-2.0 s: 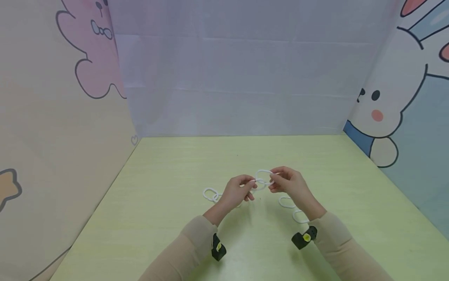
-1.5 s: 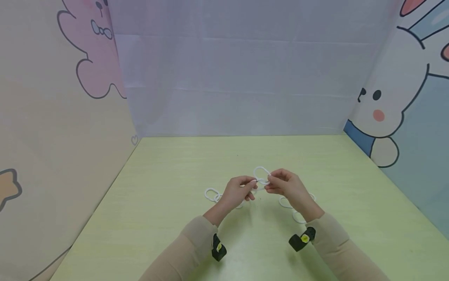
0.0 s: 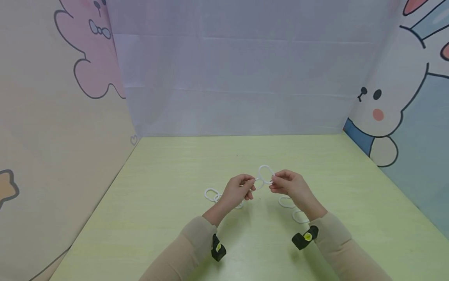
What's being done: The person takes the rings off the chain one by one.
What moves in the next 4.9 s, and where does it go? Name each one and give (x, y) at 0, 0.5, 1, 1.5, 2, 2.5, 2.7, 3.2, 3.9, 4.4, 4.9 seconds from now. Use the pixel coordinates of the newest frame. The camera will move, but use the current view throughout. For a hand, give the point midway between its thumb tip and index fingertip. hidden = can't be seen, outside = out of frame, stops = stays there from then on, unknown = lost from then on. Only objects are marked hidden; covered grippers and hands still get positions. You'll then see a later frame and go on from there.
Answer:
white oval plastic ring: (266, 174) (272, 172) (278, 173) (283, 173) (288, 175) (290, 178) (292, 179) (292, 183) stops
right hand: (271, 178) (277, 177) (283, 176) (288, 177) (293, 178) (295, 181) (296, 182) (297, 185) (296, 186) (298, 185) (294, 177)

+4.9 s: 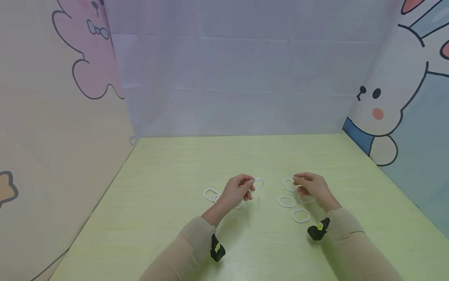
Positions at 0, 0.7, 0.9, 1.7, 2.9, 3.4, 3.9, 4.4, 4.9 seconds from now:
right hand: (294, 177) (281, 172) (277, 171) (264, 176) (259, 181) (258, 181) (259, 180) (262, 179) (265, 177)

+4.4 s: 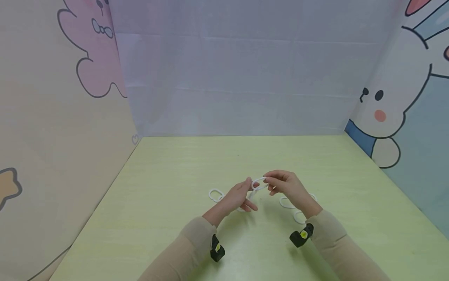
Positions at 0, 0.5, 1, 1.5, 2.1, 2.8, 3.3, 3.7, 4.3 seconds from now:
right hand: (264, 179) (266, 177) (266, 177) (265, 180) (263, 182) (260, 184) stops

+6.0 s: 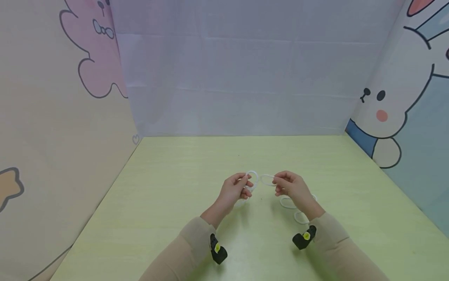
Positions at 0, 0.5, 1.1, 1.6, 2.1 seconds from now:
white oval plastic ring: (269, 180) (274, 179) (281, 180) (281, 184) (278, 187)
right hand: (272, 179) (278, 177) (285, 177) (285, 181) (283, 184)

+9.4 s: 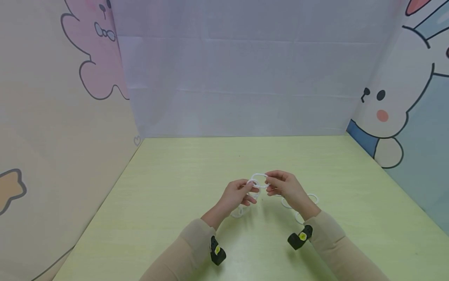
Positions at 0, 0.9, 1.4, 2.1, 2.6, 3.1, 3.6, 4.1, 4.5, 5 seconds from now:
chain of white plastic rings: (245, 204) (247, 206) (247, 206) (249, 206) (250, 206) (252, 207) stops
white oval plastic ring: (260, 180) (260, 181) (260, 181) (259, 181) (260, 183) (263, 184) (264, 183) (268, 184) (272, 189) (275, 194)
right hand: (264, 178) (265, 179) (264, 178) (264, 179) (263, 179) (265, 180) (268, 179) (271, 182) (276, 185) (280, 191)

